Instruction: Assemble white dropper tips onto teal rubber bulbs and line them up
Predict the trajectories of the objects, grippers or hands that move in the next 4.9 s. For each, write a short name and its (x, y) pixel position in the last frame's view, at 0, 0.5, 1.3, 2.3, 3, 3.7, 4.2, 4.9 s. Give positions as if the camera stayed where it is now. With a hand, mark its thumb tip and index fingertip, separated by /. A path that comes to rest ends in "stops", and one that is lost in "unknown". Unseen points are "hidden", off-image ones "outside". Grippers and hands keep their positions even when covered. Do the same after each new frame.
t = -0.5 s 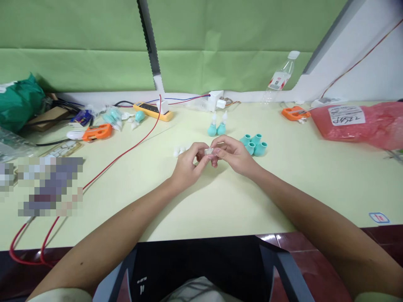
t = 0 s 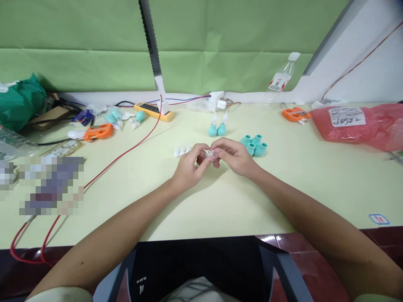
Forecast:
clear plastic dropper tube: (210, 154) (210, 153) (229, 136) (215, 148) (217, 148) (222, 144) (225, 146) (229, 150)
white dropper tip: hidden hidden hidden (202, 146) (207, 149) stops
left hand: (213, 159)/(210, 152) (211, 159)/(213, 153) (191, 153)/(201, 145) (201, 149)/(200, 140) (207, 150)/(207, 146) (213, 154)/(210, 151) (211, 154)/(210, 152) (210, 151)/(209, 150)
right hand: (215, 151)/(213, 152) (211, 156)/(209, 155) (231, 137)/(224, 137) (217, 147)/(215, 147) (220, 149)/(212, 145) (226, 145)/(221, 143) (225, 146)/(221, 149) (219, 148)/(217, 150)

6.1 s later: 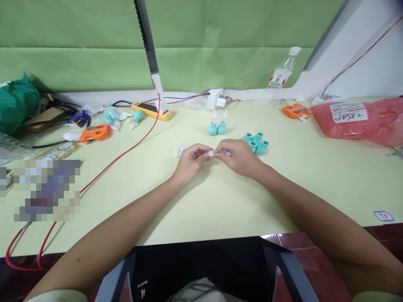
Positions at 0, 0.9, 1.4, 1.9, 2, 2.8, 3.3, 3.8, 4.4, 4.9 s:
clear plastic dropper tube: (225, 153) (229, 147) (224, 146) (222, 151) (222, 151) (221, 151) (221, 152) (217, 153) (208, 149) (207, 152)
white dropper tip: (210, 154) (213, 157) (201, 143) (208, 149) (208, 149) (211, 152) (211, 152) (210, 154) (199, 151) (200, 154)
left hand: (214, 153)/(213, 153) (216, 157)/(214, 156) (204, 143)/(204, 143) (208, 149)/(209, 147) (209, 150)/(209, 148) (213, 154)/(210, 155) (211, 156)/(211, 158) (213, 157)/(210, 158) (204, 150)/(202, 153) (206, 151)/(204, 154)
right hand: (214, 154)/(216, 158) (212, 158)/(218, 155) (216, 148)/(221, 144) (212, 157)/(215, 150) (213, 157)/(216, 148) (213, 157)/(219, 151) (212, 156)/(218, 155) (214, 148)/(218, 156) (248, 121)/(245, 125) (246, 135)/(247, 135)

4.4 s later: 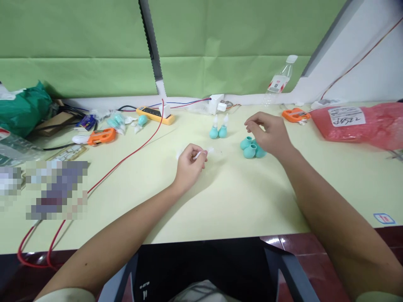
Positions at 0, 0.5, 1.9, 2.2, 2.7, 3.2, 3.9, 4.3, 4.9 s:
clear plastic dropper tube: (210, 151) (208, 154) (204, 157) (205, 157) (206, 159) (209, 163) (210, 169) stops
white dropper tip: (201, 154) (201, 156) (194, 152) (196, 152) (198, 155) (201, 160) (204, 169) (205, 169) (201, 168)
teal rubber bulb: (246, 143) (245, 144) (213, 163) (213, 164) (213, 164) (217, 166) (218, 170) stops
left hand: (206, 152)/(204, 155) (208, 154)/(205, 156) (199, 155)/(201, 155) (201, 156)/(202, 156) (204, 159)/(205, 159) (209, 166)/(208, 163) (203, 171)/(212, 172) (205, 172)/(212, 172) (210, 172)/(205, 172)
right hand: (247, 125)/(245, 129) (246, 138)/(248, 139) (207, 171)/(207, 169) (207, 171)/(205, 171) (209, 170)/(210, 171) (209, 169)/(217, 171) (212, 173)/(218, 174) stops

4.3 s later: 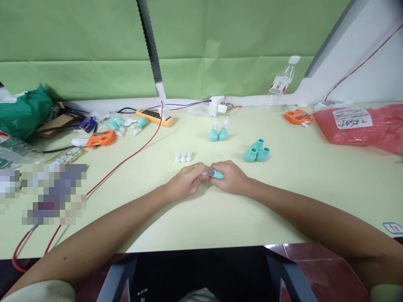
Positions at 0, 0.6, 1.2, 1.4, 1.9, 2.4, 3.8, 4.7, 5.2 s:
clear plastic dropper tube: (210, 174) (207, 172) (214, 184) (209, 176) (200, 120) (203, 128) stops
white dropper tip: (204, 174) (200, 172) (208, 185) (202, 173) (200, 112) (203, 122) stops
teal rubber bulb: (218, 174) (216, 175) (224, 184) (219, 178) (200, 132) (203, 136) stops
clear plastic dropper tube: hidden hidden hidden hidden hidden hidden hidden (192, 157) (213, 160)
left hand: (204, 176)/(211, 176) (209, 176)/(204, 177) (212, 189)/(210, 196) (209, 182)/(209, 176) (205, 121)/(201, 119) (207, 126)/(205, 123) (194, 133)/(193, 132) (195, 159)/(196, 155) (207, 169)/(214, 163)
right hand: (212, 178)/(219, 178) (209, 177)/(217, 178) (220, 200)/(232, 196) (211, 193)/(216, 189) (204, 184)/(200, 181) (204, 187)/(202, 188) (206, 183)/(203, 185) (211, 173)/(207, 176) (216, 169)/(212, 152)

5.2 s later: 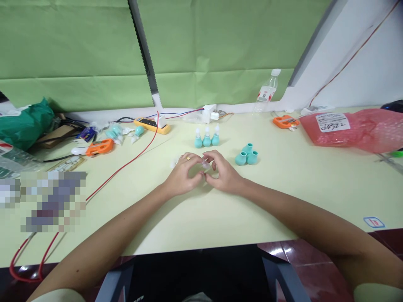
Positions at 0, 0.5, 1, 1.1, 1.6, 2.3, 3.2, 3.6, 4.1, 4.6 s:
clear plastic dropper tube: (205, 164) (196, 164) (198, 164) (198, 164) (197, 161) (202, 166) stops
left hand: (200, 173)/(206, 167) (199, 168)/(196, 165) (200, 168)/(200, 166) (201, 168)/(200, 166) (200, 165)/(199, 164) (204, 170)/(204, 170) stops
right hand: (209, 173)/(204, 157) (217, 164)/(213, 159) (216, 163)/(214, 160) (215, 164)/(214, 162) (213, 164)/(211, 164) (208, 169)/(205, 165) (207, 168)/(206, 169) (204, 167)/(207, 169) (204, 168)/(201, 164) (203, 167)/(201, 165)

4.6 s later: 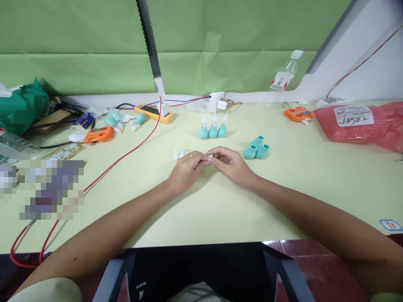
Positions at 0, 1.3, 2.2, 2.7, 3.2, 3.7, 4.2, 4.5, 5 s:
clear plastic dropper tube: (209, 158) (210, 160) (212, 160) (211, 161) (210, 160) (231, 138) (226, 148) (227, 149) (227, 145)
left hand: (207, 162)/(209, 163) (208, 165)/(212, 166) (211, 166)/(215, 166) (210, 166)/(214, 168) (212, 164)/(204, 160) (210, 165)/(208, 160) (206, 162)/(209, 161) (185, 153)/(193, 147) (186, 157)/(192, 156)
right hand: (210, 159)/(207, 157) (211, 162)/(210, 159) (213, 163)/(211, 159) (214, 164)/(214, 160) (213, 159)/(210, 160) (233, 140)/(226, 140) (227, 146)/(223, 148) (227, 147)/(225, 149) (224, 147)/(222, 146)

